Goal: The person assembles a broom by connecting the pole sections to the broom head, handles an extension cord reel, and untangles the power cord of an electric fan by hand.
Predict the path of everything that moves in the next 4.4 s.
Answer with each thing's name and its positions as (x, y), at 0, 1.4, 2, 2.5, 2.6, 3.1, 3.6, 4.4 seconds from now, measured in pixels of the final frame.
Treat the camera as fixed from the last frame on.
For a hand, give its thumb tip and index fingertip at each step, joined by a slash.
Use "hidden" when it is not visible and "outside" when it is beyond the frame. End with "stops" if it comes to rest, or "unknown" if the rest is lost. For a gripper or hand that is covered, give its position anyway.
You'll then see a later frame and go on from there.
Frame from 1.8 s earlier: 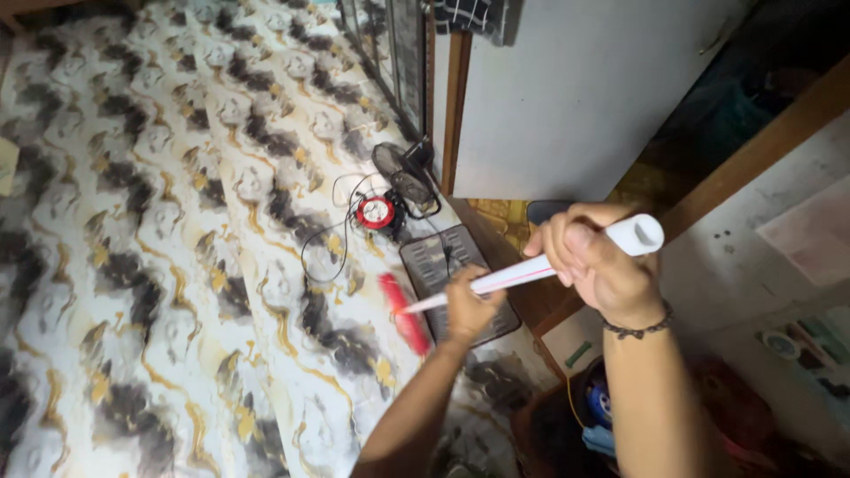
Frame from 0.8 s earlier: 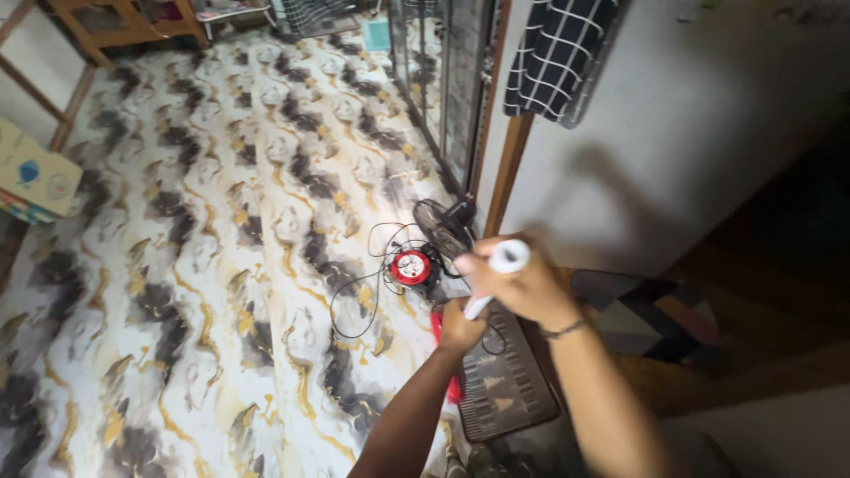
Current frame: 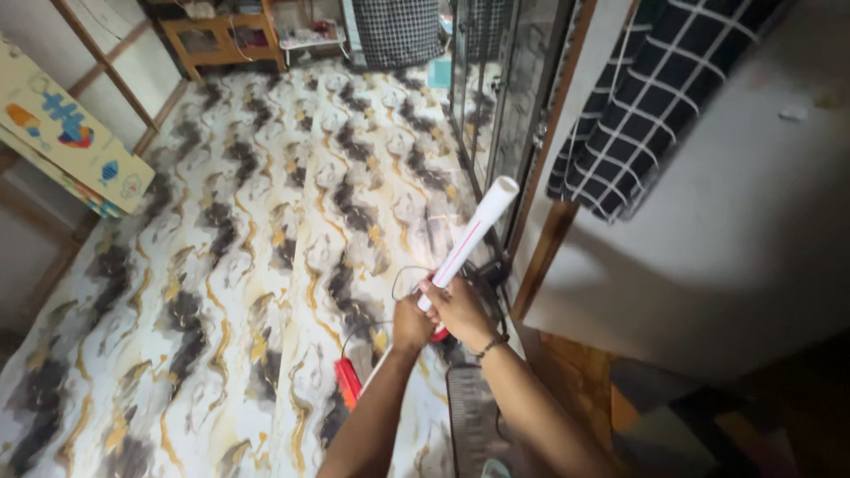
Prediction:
red broom with white pole: (422, 305) (451, 292) (439, 291) (436, 303) (436, 306) (412, 297) stops
left hand: (435, 300)/(433, 288) (460, 283)/(459, 274) (446, 294)/(443, 285) (442, 307)/(439, 295) (442, 310)/(438, 301) (450, 351)/(446, 341) (439, 352)/(433, 342) (430, 349)/(425, 341)
right hand: (421, 280)/(427, 279) (470, 255)/(481, 248) (455, 276)/(459, 262) (459, 297)/(464, 283) (457, 301)/(461, 290) (451, 340)/(453, 331) (448, 342)/(457, 333) (453, 342)/(455, 344)

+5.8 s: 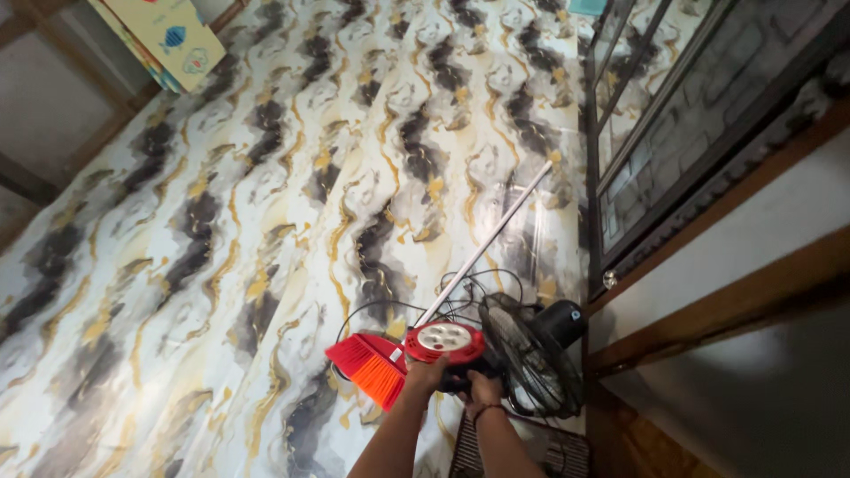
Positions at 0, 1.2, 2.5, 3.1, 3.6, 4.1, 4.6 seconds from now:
red extension cord reel: (445, 343) (396, 346) (376, 308) (358, 288) (344, 309) (416, 300) (435, 329)
left hand: (448, 350)/(406, 365) (400, 381)/(397, 377) (365, 362)/(358, 353) (311, 336)/(299, 335) (300, 365)/(302, 373) (398, 349)/(400, 363) (437, 369)/(438, 376)
right hand: (468, 367)/(470, 360) (443, 374)/(440, 354) (456, 323)/(451, 333) (421, 234)/(420, 219) (417, 347)/(408, 324) (514, 334)/(514, 303) (552, 332)/(564, 310)

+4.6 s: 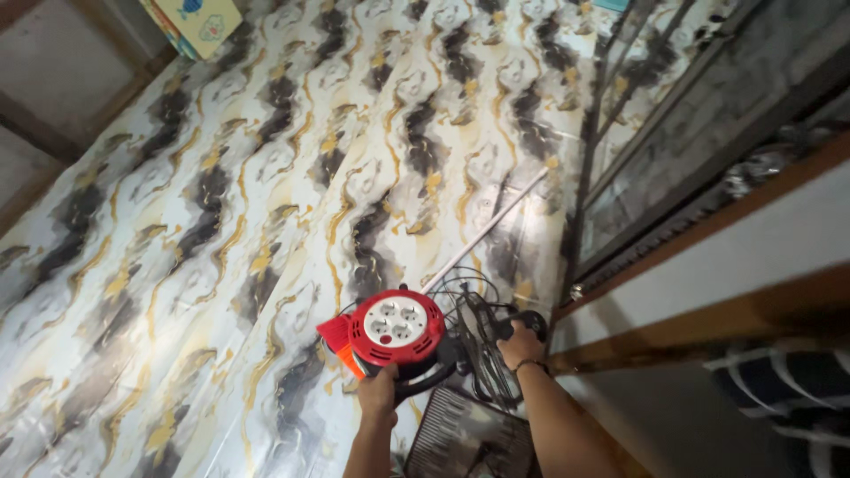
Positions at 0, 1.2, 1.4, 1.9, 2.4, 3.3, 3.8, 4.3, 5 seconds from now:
red extension cord reel: (397, 328) (378, 322) (364, 327) (254, 385) outside outside outside outside outside
black electric fan: (494, 345) (496, 350) (489, 355) (475, 359) (438, 354) (238, 264) (144, 257) (124, 306) (150, 391)
left hand: (393, 364)/(394, 370) (377, 362)/(377, 368) (364, 367)/(364, 370) (290, 397)/(290, 403) (151, 442)/(150, 451) outside outside outside outside
right hand: (500, 338)/(516, 319) (486, 338)/(506, 350) (482, 334)/(505, 351) (468, 338)/(502, 342) (411, 333)/(446, 340) (110, 210)/(167, 210) (36, 239)/(76, 214) outside/(35, 259) (40, 398)/(77, 388)

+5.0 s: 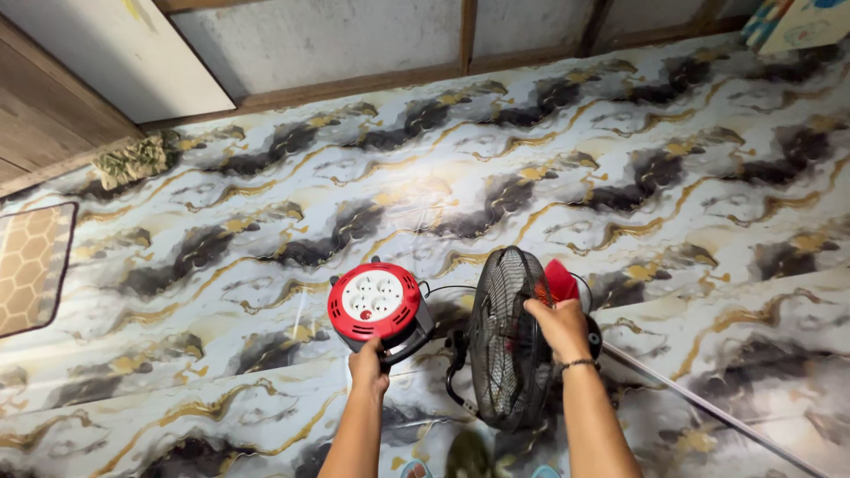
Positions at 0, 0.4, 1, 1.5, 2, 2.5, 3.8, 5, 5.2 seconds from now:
red extension cord reel: (375, 303) (386, 333) (381, 336) (390, 350) stops
black electric fan: (518, 335) (487, 339) (482, 345) (480, 351) (481, 358) (494, 356) (502, 356) (491, 345) (495, 346)
black power cord: (449, 289) (449, 289) (449, 289) (449, 289) (430, 322) (441, 317) (433, 308) (423, 315) (429, 315)
left hand: (379, 341)/(377, 343) (389, 355)/(388, 358) (383, 353)/(383, 353) (395, 360)/(375, 359) (440, 355)/(437, 345) (441, 327)/(433, 312) (431, 331)/(435, 309) (382, 327)/(378, 329) (391, 330)/(374, 322)
right hand: (527, 303)/(547, 324) (486, 319)/(506, 323) (491, 315)/(512, 321) (481, 318)/(503, 312) (485, 327)/(494, 312) (510, 325)/(519, 313) (529, 325)/(544, 314) (505, 309)/(519, 300) (510, 311)/(524, 303)

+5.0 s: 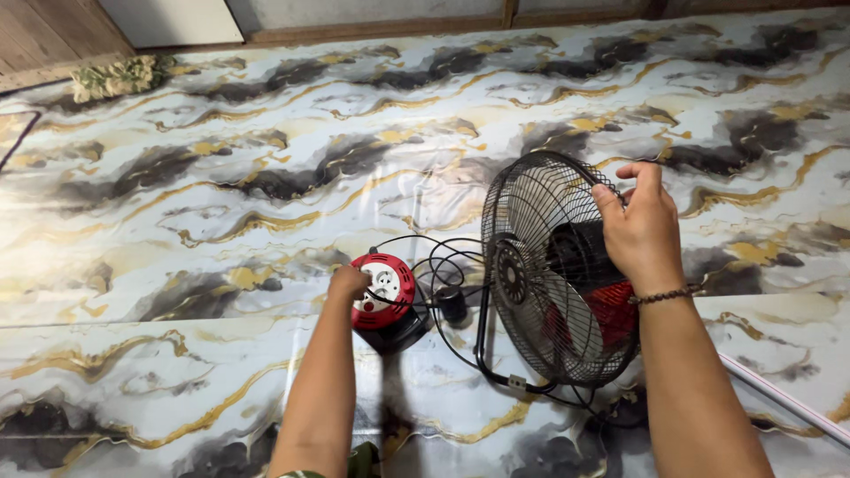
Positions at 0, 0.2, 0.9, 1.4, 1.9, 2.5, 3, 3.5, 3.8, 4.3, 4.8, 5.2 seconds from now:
black electric fan: (560, 268) (568, 274) (569, 283) (584, 241) (585, 276) (587, 280) (577, 275) (573, 272) (558, 271) (540, 272) (581, 258) (579, 262)
black power cord: (432, 272) (440, 270) (462, 273) (432, 211) (453, 265) (458, 263) (463, 256) (463, 266) (459, 274) (447, 270) (447, 235) (424, 209)
left hand: (368, 278)/(362, 282) (382, 283)/(358, 269) (464, 272)/(461, 274) (350, 144)/(373, 147) (432, 264)/(416, 260) (455, 279)/(444, 267) (448, 271)/(451, 245) (449, 279)/(453, 261) (451, 279)/(454, 262) (466, 299)/(465, 285) (429, 205)/(434, 213) (364, 131)/(380, 145)
right hand: (598, 190)/(627, 175) (606, 200)/(634, 185) (589, 226)/(619, 211) (639, 161)/(663, 155) (628, 201)/(649, 190) (627, 217)/(644, 205) (607, 220)/(625, 204) (603, 214)/(620, 199) (572, 221)/(588, 203) (540, 227)/(556, 208) (624, 183)/(643, 172) (626, 175)/(641, 169)

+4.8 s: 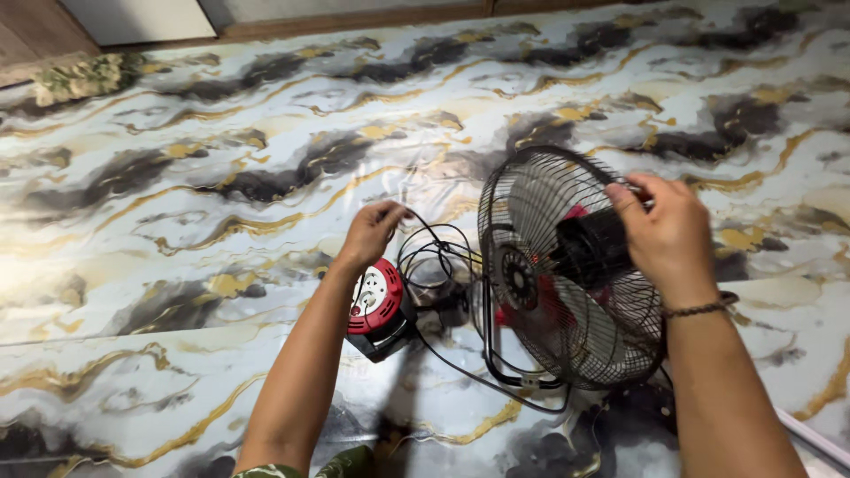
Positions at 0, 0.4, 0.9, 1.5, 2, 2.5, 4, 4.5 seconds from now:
black electric fan: (568, 268) (566, 274) (584, 269) (589, 291) (578, 287) (620, 283) (623, 299) (627, 298)
black power cord: (428, 250) (397, 228) (394, 228) (443, 270) (453, 297) (437, 278) (434, 296) (435, 304)
left hand: (410, 213)/(415, 220) (333, 144)/(351, 158) (295, 130)/(332, 150) (453, 216)/(451, 208) (488, 257)/(475, 257) (494, 316)/(479, 313) (486, 328)/(476, 324) (487, 350)/(475, 342)
right hand: (610, 190)/(629, 177) (613, 183)/(627, 175) (625, 184)/(648, 169) (621, 218)/(635, 196) (594, 215)/(631, 220) (696, 200)/(710, 233) (663, 218)/(694, 233) (669, 222)/(705, 233)

